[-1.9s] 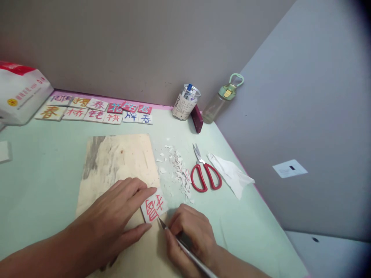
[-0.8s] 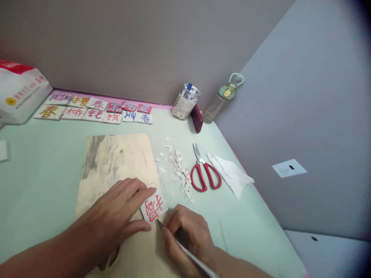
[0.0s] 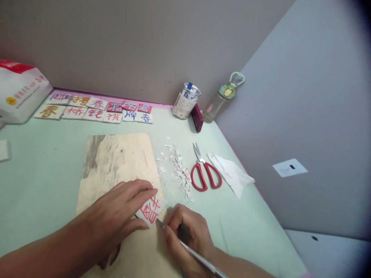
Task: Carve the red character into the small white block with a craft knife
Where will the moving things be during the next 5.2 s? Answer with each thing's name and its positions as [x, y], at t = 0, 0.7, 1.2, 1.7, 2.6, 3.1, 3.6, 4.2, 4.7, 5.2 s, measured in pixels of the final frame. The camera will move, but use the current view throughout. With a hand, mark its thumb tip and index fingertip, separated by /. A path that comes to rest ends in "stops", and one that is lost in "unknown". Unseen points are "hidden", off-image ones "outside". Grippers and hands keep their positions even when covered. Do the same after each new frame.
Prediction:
silver craft knife: [193, 253] [189, 254] [180, 257] [172, 262] [201, 238] [168, 240] hidden hidden hidden hidden
left hand: [140, 210]/[157, 195] [144, 209]/[157, 197] [141, 212]/[157, 197] [141, 210]/[157, 196] [146, 210]/[153, 223] [139, 194]/[146, 195] [142, 193]/[148, 199] [138, 189]/[144, 196] [138, 188]/[144, 197] [135, 190]/[144, 196]
right hand: [168, 228]/[177, 243] [166, 232]/[174, 243] [166, 235]/[168, 253] [167, 243]/[168, 266] [180, 210]/[179, 216] [158, 244]/[156, 248] unknown

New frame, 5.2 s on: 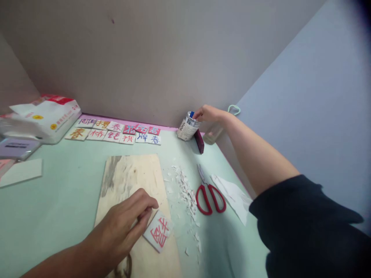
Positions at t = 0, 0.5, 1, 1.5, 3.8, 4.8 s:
white marker with red tip: hidden hidden hidden [197, 106] [172, 137] hidden
left hand: [148, 211]/[155, 217] [149, 211]/[156, 216] [149, 211]/[155, 218] [150, 210]/[155, 216] [183, 136]/[183, 136] unknown
right hand: [190, 116]/[191, 116] [191, 121]/[188, 123] [187, 118]/[187, 116] [205, 98]/[200, 97] [205, 142]/[207, 140] [200, 146]/[204, 143]

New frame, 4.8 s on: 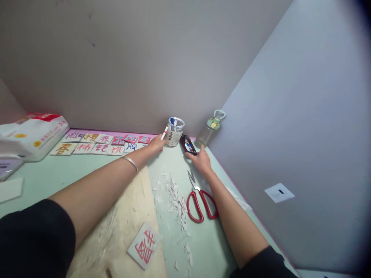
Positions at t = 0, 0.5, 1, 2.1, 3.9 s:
white marker with red tip: hidden [174, 136] hidden [199, 242] [196, 267]
right hand: [191, 151]/[195, 148] [198, 147]/[198, 146] unknown

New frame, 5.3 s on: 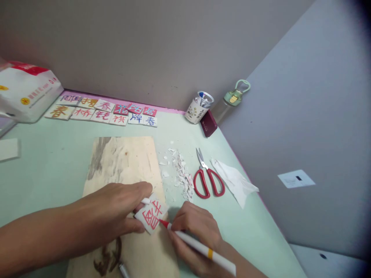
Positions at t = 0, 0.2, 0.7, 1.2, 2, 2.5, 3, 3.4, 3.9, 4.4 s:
small white block with red character: [151, 214] [152, 214] [151, 215] [152, 214] [153, 215] [153, 213] [153, 213] [153, 213] [146, 222] [144, 219]
white marker with red tip: [197, 246] [197, 246] [203, 249] [198, 248] [207, 247] [211, 259] [201, 260] [193, 242] [230, 96] [221, 87]
white marker cap: [146, 201] [146, 201] [145, 201] [145, 201] [135, 199] [144, 217] [154, 237] [149, 232] hidden hidden
left hand: [133, 222]/[133, 211] [134, 222]/[132, 212] [132, 220]/[131, 211] [135, 219]/[134, 211] [138, 202]/[128, 214] unknown
right hand: [169, 238]/[170, 244] [170, 238]/[170, 244] [173, 240]/[175, 246] [172, 235]/[173, 247] [179, 232]/[178, 243] [194, 258]/[176, 251] [179, 262]/[173, 256] [170, 261]/[172, 243] [231, 88]/[224, 95] [200, 94]/[205, 99]

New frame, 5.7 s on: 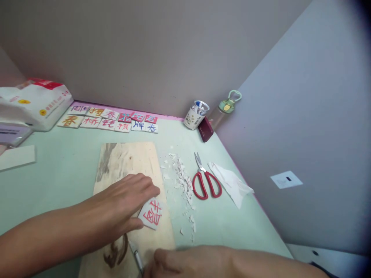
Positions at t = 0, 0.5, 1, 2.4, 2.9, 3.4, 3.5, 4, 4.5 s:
left hand: [134, 217]/[158, 200] [133, 218]/[151, 205] [134, 221]/[148, 208] stops

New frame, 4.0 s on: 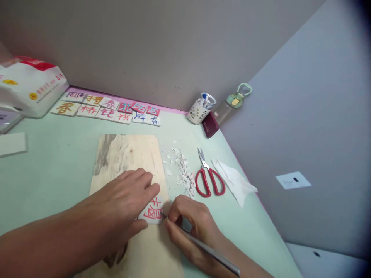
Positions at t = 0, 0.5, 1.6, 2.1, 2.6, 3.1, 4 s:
small white block with red character: [152, 210] [152, 210] [150, 220] [156, 229] [156, 233] [156, 233] [155, 228]
silver craft knife: [201, 245] [201, 248] [201, 231] [203, 230] [201, 246] [200, 250] [183, 259]
left hand: [137, 216]/[150, 206] [137, 216]/[150, 207] [131, 222]/[146, 213] [136, 246]/[149, 224] [137, 240]/[154, 221] stops
right hand: [172, 221]/[177, 232] [171, 223]/[177, 235] [172, 215]/[182, 225] [171, 216]/[181, 225] [168, 225]/[178, 237] [168, 228]/[177, 239] [165, 234]/[166, 253]

